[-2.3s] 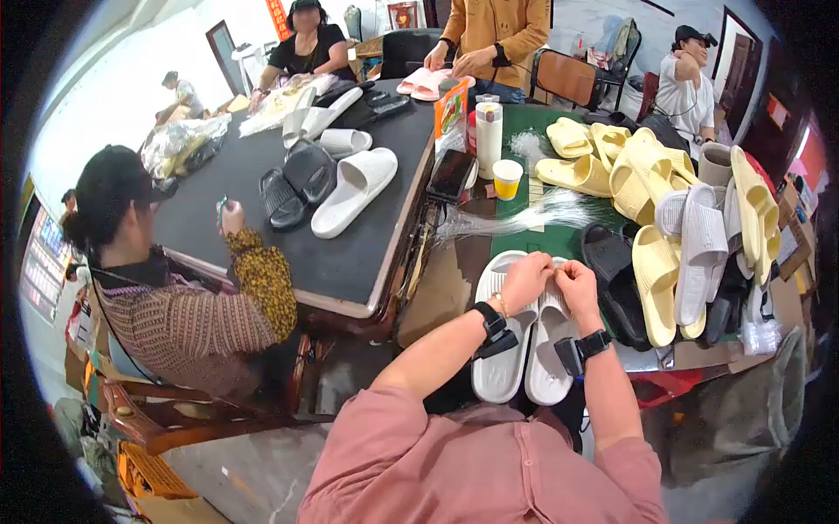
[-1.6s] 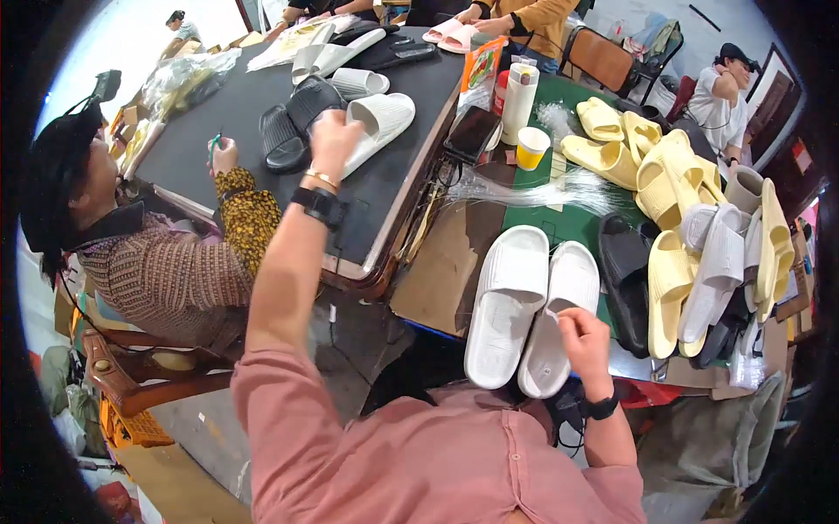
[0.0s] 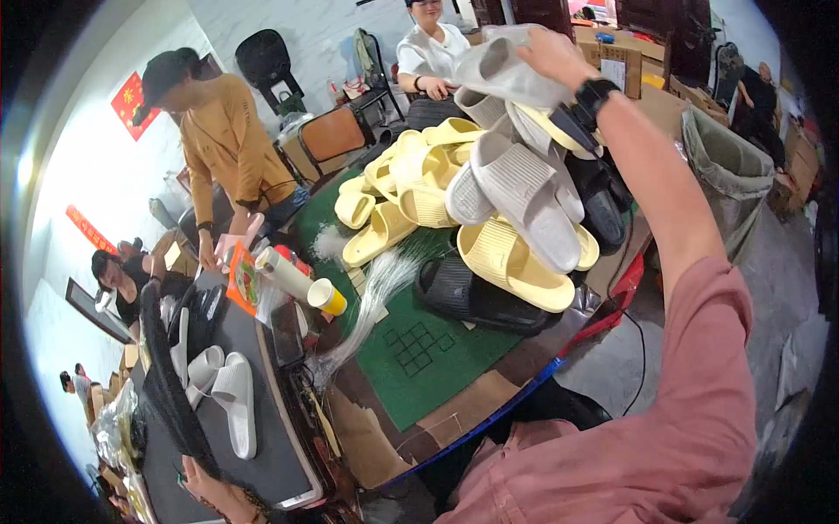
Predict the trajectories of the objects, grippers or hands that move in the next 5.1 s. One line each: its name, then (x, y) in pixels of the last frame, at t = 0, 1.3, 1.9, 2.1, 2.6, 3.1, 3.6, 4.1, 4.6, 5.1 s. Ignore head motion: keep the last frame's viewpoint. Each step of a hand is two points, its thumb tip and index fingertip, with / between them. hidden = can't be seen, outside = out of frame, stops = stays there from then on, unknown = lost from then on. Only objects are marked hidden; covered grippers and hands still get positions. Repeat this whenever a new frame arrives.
black left slipper: (177, 413) (455, 408) (407, 419) (410, 421) (412, 416) (402, 404) (402, 403) (401, 402) (402, 410) (405, 364)
black right slipper: (157, 334) (417, 357) (452, 372) (444, 372) (440, 375) (430, 371) (430, 370) (428, 371) (440, 373) (421, 299)
left hand: (188, 461)/(183, 450) (440, 430)/(401, 400) (383, 409)/(380, 378) (393, 416)/(382, 387) (399, 408)/(400, 405) (417, 406)/(414, 395) (414, 408)/(409, 403) (415, 411)/(412, 410) (393, 419)/(384, 410) (376, 442)/(369, 434)
right hand: (519, 46)/(534, 41) (460, 360)/(454, 330) (435, 384)/(436, 374) (433, 398)/(436, 390) (439, 385)/(438, 382) (431, 413)/(422, 404) (424, 409)/(419, 402) (424, 410)/(420, 403) (422, 402)/(440, 385) (419, 340)/(445, 330)

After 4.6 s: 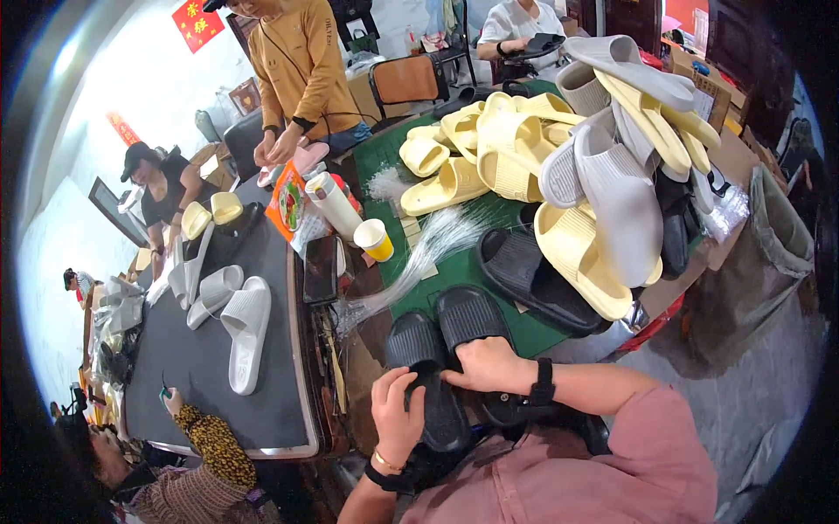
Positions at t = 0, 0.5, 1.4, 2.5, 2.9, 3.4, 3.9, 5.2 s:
black left slipper: (426, 380) (447, 332) (582, 89) stops
black right slipper: (482, 351) (502, 269) (620, 37) (624, 41) stops
white right slipper: (246, 334) (246, 334) (250, 321) (500, 338) (519, 343) (489, 352) stops
white left slipper: (214, 296) (214, 296) (214, 296) (433, 369) (453, 368) (432, 372) stops
left hand: (418, 388)/(412, 377) (392, 409)/(388, 399) (249, 339)/(224, 330) (421, 387)/(403, 361) (428, 376)/(414, 360) (414, 399)/(402, 376) (385, 287)/(378, 276) (435, 390)/(440, 381)
right hand: (449, 376)/(471, 362) (476, 311)/(503, 308) (645, 62)/(649, 48) (530, 335)/(530, 299) (543, 340)/(540, 302) (519, 348)/(522, 316) (517, 349)/(517, 321) (492, 387)/(481, 371)

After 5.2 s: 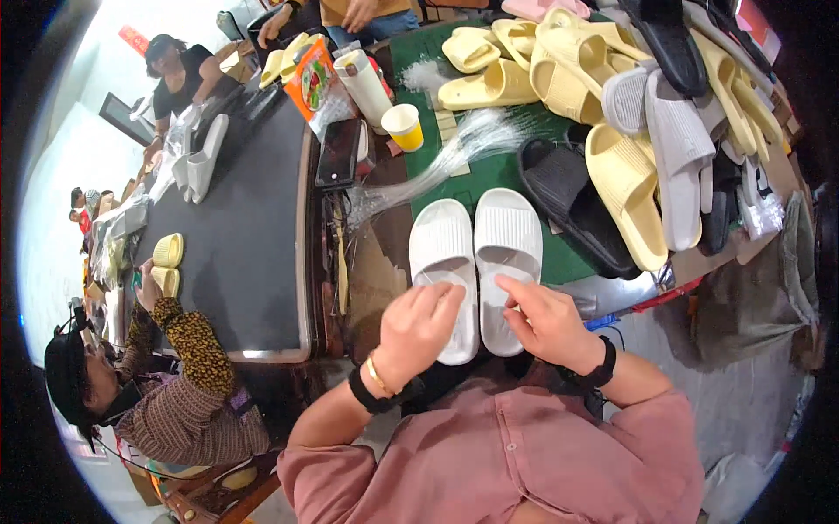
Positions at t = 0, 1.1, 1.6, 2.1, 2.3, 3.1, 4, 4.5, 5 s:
clear plastic tie: (469, 282) (505, 366) (505, 350) (491, 269) (497, 250) (465, 246) (460, 210) stops
left hand: (450, 301)/(458, 291) (466, 398)/(476, 385) (470, 381)/(477, 370) (467, 291)/(467, 275) (454, 272)/(445, 255) (415, 223)/(416, 222) (451, 213)/(454, 214) (451, 217)/(456, 217) (457, 217)/(457, 212)
right hand: (512, 310)/(505, 289) (530, 351)/(535, 348) (524, 329)/(529, 326) (525, 285)/(517, 266) (546, 251)/(541, 234) (503, 220)/(517, 220) (475, 214)/(473, 211) stops

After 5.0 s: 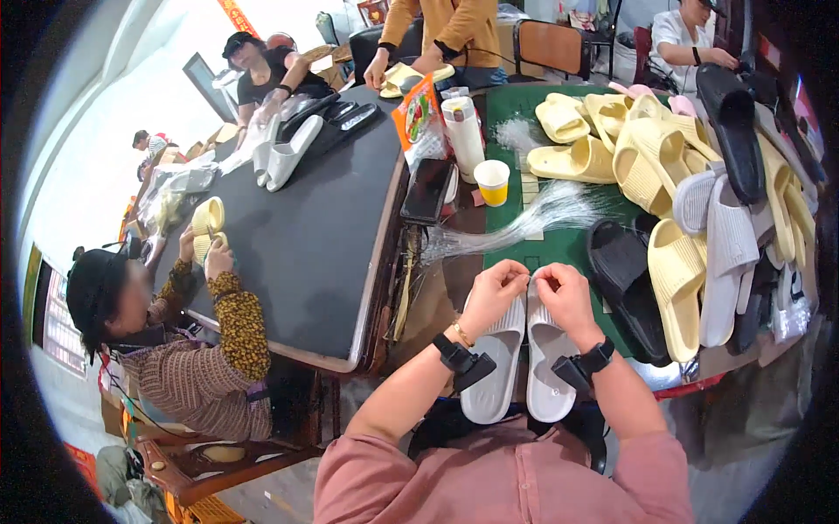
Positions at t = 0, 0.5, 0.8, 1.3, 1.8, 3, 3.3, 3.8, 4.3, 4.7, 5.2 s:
white right slipper: (552, 347) (552, 347) (552, 347) (552, 347) (552, 347) (567, 296) (723, 119) (706, 102) (704, 84) (699, 75) (696, 71)
white left slipper: (494, 354) (494, 354) (494, 354) (494, 354) (494, 354) (511, 339) (675, 142) (673, 163) (677, 152) (670, 127) (662, 129)
right hand: (540, 281)/(542, 280) (540, 285)/(541, 284) (540, 282)/(540, 280) (536, 287)/(537, 283) (561, 273)/(561, 265) (533, 321)/(547, 326) (694, 130)/(705, 124) (697, 127)/(695, 99) (700, 109)/(697, 90) (691, 88)/(686, 70) (686, 104)/(683, 95)

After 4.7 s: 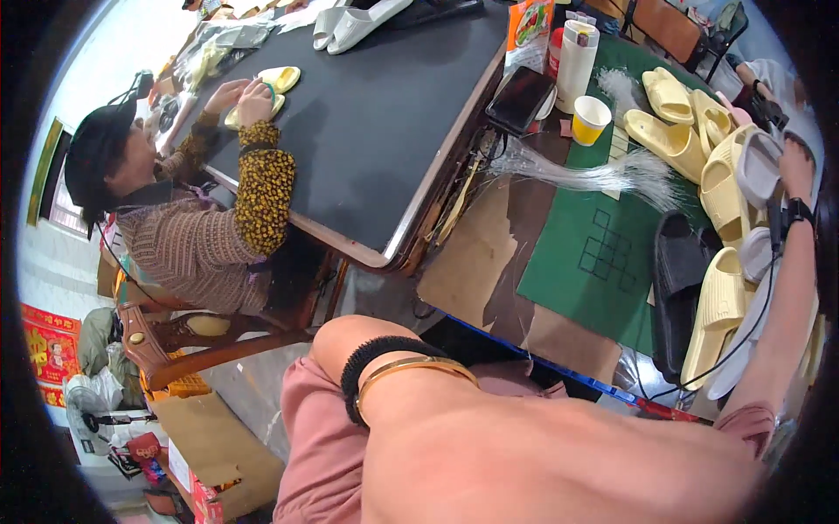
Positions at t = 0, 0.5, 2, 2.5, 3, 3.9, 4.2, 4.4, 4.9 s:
black left slipper: hidden hidden (807, 206) hidden hidden (527, 282) (502, 278) (532, 292) (538, 290)
black right slipper: hidden hidden hidden hidden hidden (572, 305) (601, 303) (587, 311) (593, 310)
white right slipper: (802, 147) (806, 145) (792, 164) stops
left hand: outside (519, 145)/(523, 137) (454, 137)/(457, 135) (471, 139)/(474, 136) (500, 197)/(512, 176) (503, 283)/(489, 232) (479, 259)/(477, 222) (519, 278)/(512, 237) (557, 187)/(552, 170)
right hand: (791, 151)/(793, 133) (785, 161)/(785, 152) unknown

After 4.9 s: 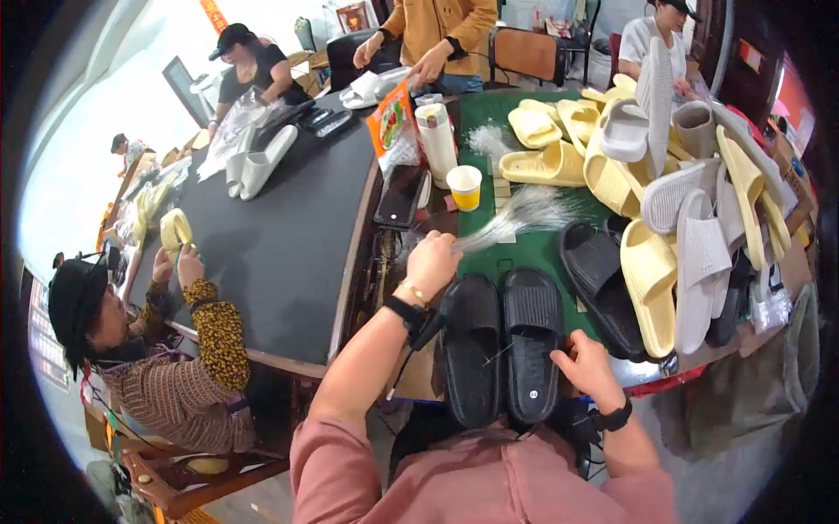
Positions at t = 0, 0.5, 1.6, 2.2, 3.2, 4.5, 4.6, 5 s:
clear plastic tie: hidden hidden hidden hidden (427, 201) (506, 410) (505, 421) (492, 441)
left hand: (458, 256)/(450, 244) (449, 241)/(446, 242) (424, 237)/(426, 234) (446, 243)/(437, 241) (417, 194)/(413, 195) (476, 420)/(487, 412) (473, 433)/(483, 425) (464, 450)/(469, 444)
right hand: (553, 355)/(571, 349) (554, 353)/(570, 347) (552, 351)/(568, 346) (551, 352)/(568, 347) (550, 353)/(566, 347) (525, 409)/(527, 399) (525, 417)/(527, 408) (515, 441)/(522, 436)

